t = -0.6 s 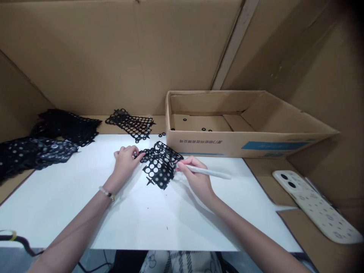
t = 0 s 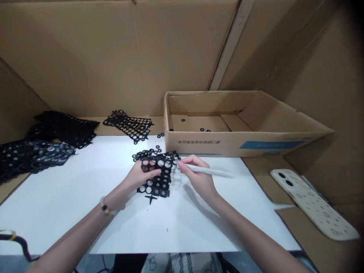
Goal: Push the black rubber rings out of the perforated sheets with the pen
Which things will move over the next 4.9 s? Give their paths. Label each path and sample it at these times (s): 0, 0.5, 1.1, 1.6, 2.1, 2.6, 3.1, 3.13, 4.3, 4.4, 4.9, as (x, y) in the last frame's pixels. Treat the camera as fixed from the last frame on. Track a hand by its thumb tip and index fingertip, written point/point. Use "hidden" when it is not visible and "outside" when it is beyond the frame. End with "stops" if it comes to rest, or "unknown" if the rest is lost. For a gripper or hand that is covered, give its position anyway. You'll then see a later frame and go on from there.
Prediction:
white pen: (207, 171) (215, 174) (222, 225) (206, 197) (223, 168) (272, 233) (203, 167) (202, 167) (218, 200) (222, 190) (197, 181)
black perforated rubber sheet: (158, 175) (156, 174) (155, 223) (204, 227) (188, 184) (166, 214) (167, 207) (166, 207) (155, 225) (160, 212) (159, 212)
left hand: (162, 171)/(157, 169) (159, 171)/(153, 169) (164, 241)/(162, 222) (166, 177)/(172, 172) (168, 175)/(176, 172) (160, 176)/(161, 161) (161, 163)/(159, 161) (161, 165)/(160, 162) (169, 184)/(165, 180) (171, 179)/(168, 176) (166, 171)/(165, 171)
right hand: (180, 163)/(183, 167) (197, 159)/(183, 163) (195, 221)/(177, 185) (194, 201)/(202, 218) (205, 175)/(203, 185) (252, 210)/(225, 212) (183, 162)/(176, 159) (183, 162)/(176, 158) (201, 180)/(200, 181) (205, 172)/(195, 163) (176, 172)/(176, 174)

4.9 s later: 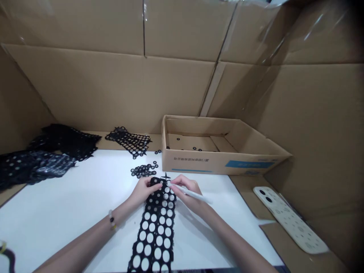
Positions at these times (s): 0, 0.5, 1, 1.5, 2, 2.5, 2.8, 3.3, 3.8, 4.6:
white pen: (191, 193) (192, 196) (191, 195) (187, 196) (183, 200) (182, 198) (178, 198) (185, 194) (193, 185) (191, 191)
black perforated rubber sheet: (156, 226) (157, 224) (157, 225) (156, 226) (145, 223) (145, 222) (144, 221) (148, 216) stops
left hand: (163, 185)/(162, 186) (164, 185)/(159, 191) (164, 186)/(162, 191) (165, 187)/(165, 190) (156, 181)/(151, 178) (157, 183)/(152, 192) (153, 189)/(147, 196) (144, 171)/(140, 176) (158, 177)/(154, 178) (160, 183)/(161, 185)
right hand: (173, 185)/(173, 187) (174, 186)/(173, 188) (173, 185)/(171, 188) (172, 184)/(171, 189) (167, 185)/(166, 188) (170, 184)/(168, 186) (169, 183)/(167, 186) (170, 182)/(169, 186) (174, 178)/(174, 179) (172, 183)/(170, 185)

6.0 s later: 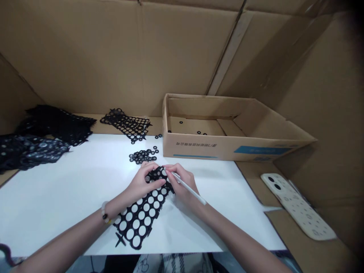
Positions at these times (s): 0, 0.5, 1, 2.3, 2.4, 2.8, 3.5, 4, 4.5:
white pen: (187, 187) (186, 186) (188, 180) (196, 182) (193, 184) (193, 182) (188, 188) stops
left hand: (163, 176)/(162, 175) (158, 174)/(155, 181) (142, 155)/(137, 155) (160, 168)/(159, 171) (160, 169)/(159, 173) (160, 169)/(158, 174) (159, 170)/(158, 170) (163, 174)/(160, 176) (160, 177)/(161, 176)

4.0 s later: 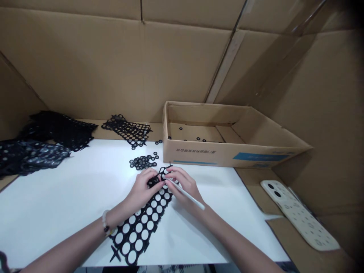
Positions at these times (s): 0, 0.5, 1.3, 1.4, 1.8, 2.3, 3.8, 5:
white pen: (185, 194) (186, 195) (192, 180) (191, 182) (191, 183) (193, 193) (193, 189) (188, 192)
black perforated rubber sheet: (142, 216) (143, 217) (151, 205) (150, 205) (150, 207) (148, 209) (148, 208) (145, 213)
left hand: (164, 181)/(160, 182) (160, 183)/(162, 183) (146, 171)/(143, 181) (141, 163)/(138, 172) (137, 157)/(136, 162) (163, 179)/(160, 181) (160, 176)/(157, 178) (156, 175)/(154, 167)
right hand: (169, 181)/(166, 179) (168, 182)/(164, 181) (177, 169)/(176, 175) (177, 170)/(176, 176) (176, 172)/(175, 177) (170, 183)/(169, 183) (172, 180)/(171, 181) (170, 178)/(169, 182)

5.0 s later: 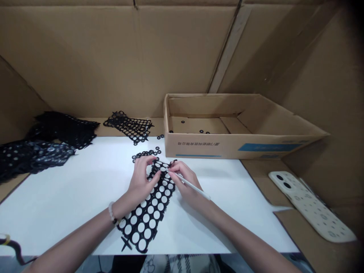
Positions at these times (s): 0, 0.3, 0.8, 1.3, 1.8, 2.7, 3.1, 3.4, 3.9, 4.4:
white pen: (190, 185) (189, 188) (193, 176) (200, 171) (198, 182) (191, 183) (191, 186) (189, 185) (191, 186) (192, 181)
black perforated rubber sheet: (148, 206) (147, 207) (159, 195) (159, 195) (151, 201) (151, 203) (152, 203) (152, 206) (150, 203) (154, 194)
left hand: (157, 170)/(155, 162) (159, 171)/(157, 178) (143, 156)/(138, 162) (162, 172)/(161, 164) (161, 168)/(162, 170) (165, 174)/(163, 179) (164, 172)/(163, 177) (165, 177)/(161, 179) (157, 173)/(156, 179) (142, 156)/(136, 162)
right hand: (171, 172)/(171, 176) (171, 173)/(170, 177) (179, 164)/(180, 171) (178, 166)/(179, 170) (175, 171)/(174, 172) (172, 173)/(171, 177) (173, 171)/(172, 175) (170, 174)/(169, 177) (173, 171)/(173, 175) (174, 170)/(175, 175)

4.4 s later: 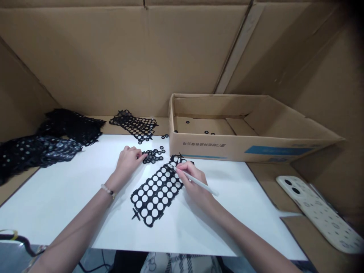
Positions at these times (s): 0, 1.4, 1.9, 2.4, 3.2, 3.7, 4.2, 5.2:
white pen: (197, 181) (203, 182) (197, 184) (195, 181) (201, 171) (203, 176) (210, 179) (199, 183)
black perforated rubber sheet: (159, 193) (155, 193) (153, 195) (151, 199) (162, 189) (161, 190) (159, 190) (156, 194)
left hand: (147, 154)/(141, 160) (167, 171)/(161, 172) (168, 173)/(161, 177) (168, 175)/(163, 176) (146, 152)/(142, 160) (153, 156)/(150, 152) (166, 168)/(163, 170) (168, 172)/(163, 174)
right hand: (179, 169)/(179, 174) (179, 171)/(179, 173) (177, 172)/(176, 176) (175, 171)/(175, 176) (185, 164)/(186, 170) (181, 167)/(182, 172) (184, 167)/(185, 169) (178, 171)/(177, 176)

